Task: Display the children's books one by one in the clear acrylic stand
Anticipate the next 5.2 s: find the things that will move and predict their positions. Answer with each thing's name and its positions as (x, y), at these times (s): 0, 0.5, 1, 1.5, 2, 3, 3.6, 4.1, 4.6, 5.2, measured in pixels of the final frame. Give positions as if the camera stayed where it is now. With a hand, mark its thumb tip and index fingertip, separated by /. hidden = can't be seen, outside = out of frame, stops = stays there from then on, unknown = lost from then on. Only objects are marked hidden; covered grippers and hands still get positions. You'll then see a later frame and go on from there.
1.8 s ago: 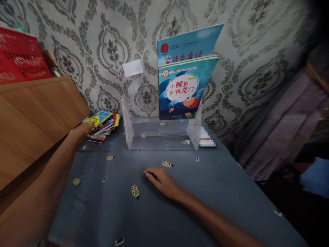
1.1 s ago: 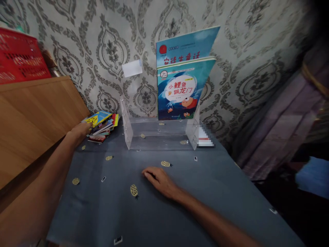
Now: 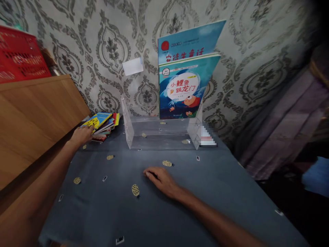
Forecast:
blue book with yellow heart: (97, 121) (94, 123) (96, 127) (103, 132) (109, 138) hidden (124, 168) (167, 187) (168, 188) (175, 179)
left hand: (92, 134)/(92, 129) (94, 134)/(94, 128) (97, 134)/(100, 126) (106, 144)/(110, 132) (110, 152)/(113, 138) unknown
right hand: (146, 173)/(142, 176) (146, 173)/(143, 177) (146, 173)/(144, 177) (146, 173)/(143, 178) (147, 174)/(143, 178) (147, 176)/(143, 177) (149, 174)/(145, 174) (174, 161)/(169, 158) (178, 207)/(166, 173) (185, 167)/(180, 161)

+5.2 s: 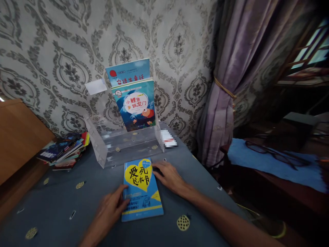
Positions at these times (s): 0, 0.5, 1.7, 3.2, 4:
left hand: (126, 198)/(127, 187) (129, 185)/(130, 177) (123, 167)/(128, 164) (125, 167)/(129, 163) (125, 167)/(129, 163)
right hand: (154, 172)/(150, 167) (154, 170)/(150, 166) (150, 166)/(146, 159) (150, 166)/(147, 164) (150, 168)/(149, 169)

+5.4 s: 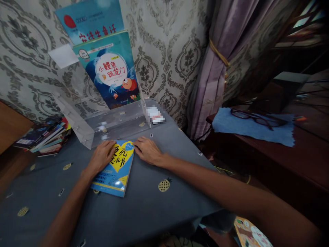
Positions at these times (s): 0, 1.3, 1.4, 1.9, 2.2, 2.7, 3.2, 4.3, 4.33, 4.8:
blue book with yellow heart: (115, 167) (117, 167) (116, 166) (117, 168) (116, 167) (119, 165) (126, 159) stops
left hand: (115, 148)/(117, 143) (125, 149)/(134, 143) (124, 150)/(134, 143) (125, 149)/(132, 143) (117, 168)/(120, 152) (116, 188)/(118, 167) (138, 178)/(134, 161) (131, 146)/(138, 142) (131, 147)/(138, 142) (131, 149)/(139, 147)
right hand: (134, 147)/(132, 146) (137, 144)/(132, 139) (137, 144)/(131, 139) (136, 145)/(134, 144) (135, 146)/(135, 147) (135, 146)/(133, 145) (136, 140)/(132, 137) (140, 140)/(132, 138) stops

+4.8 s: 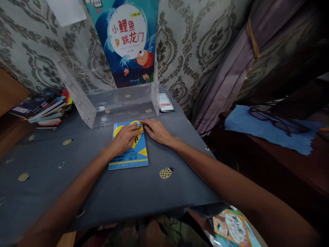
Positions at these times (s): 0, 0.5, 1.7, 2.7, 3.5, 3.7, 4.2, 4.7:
left hand: (136, 134)/(144, 132) (137, 140)/(145, 141) (146, 161)/(151, 154) (144, 167)/(149, 163) (110, 176)/(118, 166) (117, 176)/(125, 166) (142, 171)/(149, 162) (146, 170)/(154, 161)
right hand: (145, 127)/(138, 123) (145, 127)/(137, 123) (144, 128)/(136, 125) (156, 165)/(144, 163) (156, 164)/(146, 163) (156, 164)/(146, 163) (156, 163)/(146, 162) (158, 158)/(147, 155)

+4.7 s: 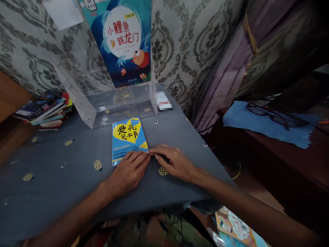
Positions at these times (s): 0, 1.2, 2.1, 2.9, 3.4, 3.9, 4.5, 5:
blue book with yellow heart: (129, 141) (117, 146) (118, 145) (117, 146) (118, 146) (120, 142) stops
left hand: (145, 167)/(152, 158) (134, 145)/(129, 146) (139, 130)/(134, 134) (141, 131)/(135, 133) (119, 177)/(127, 152) (136, 160)/(135, 146) (135, 156)/(135, 147) (134, 157)/(135, 147)
right hand: (156, 156)/(145, 153) (145, 126)/(138, 120) (148, 127)/(142, 119) (148, 130)/(139, 122) (147, 131)/(139, 123) (135, 126)/(130, 121) (134, 133)/(129, 132) (139, 144)/(132, 145)

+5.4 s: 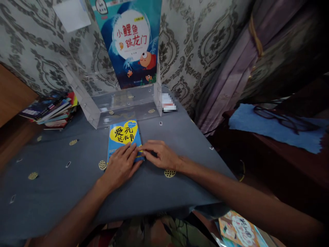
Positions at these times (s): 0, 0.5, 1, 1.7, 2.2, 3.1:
blue book with yellow heart: (125, 143) (124, 143) (124, 143) (126, 143) (133, 144) (138, 148)
left hand: (141, 160)/(141, 148) (140, 161)/(140, 149) (137, 156)/(137, 147) (119, 145)/(117, 136) (111, 139)/(108, 134) (125, 143)/(126, 133)
right hand: (143, 152)/(136, 151) (143, 155)/(134, 154) (144, 153)/(136, 153) (141, 151)/(136, 147) (145, 145)/(142, 144) (147, 136)/(147, 136)

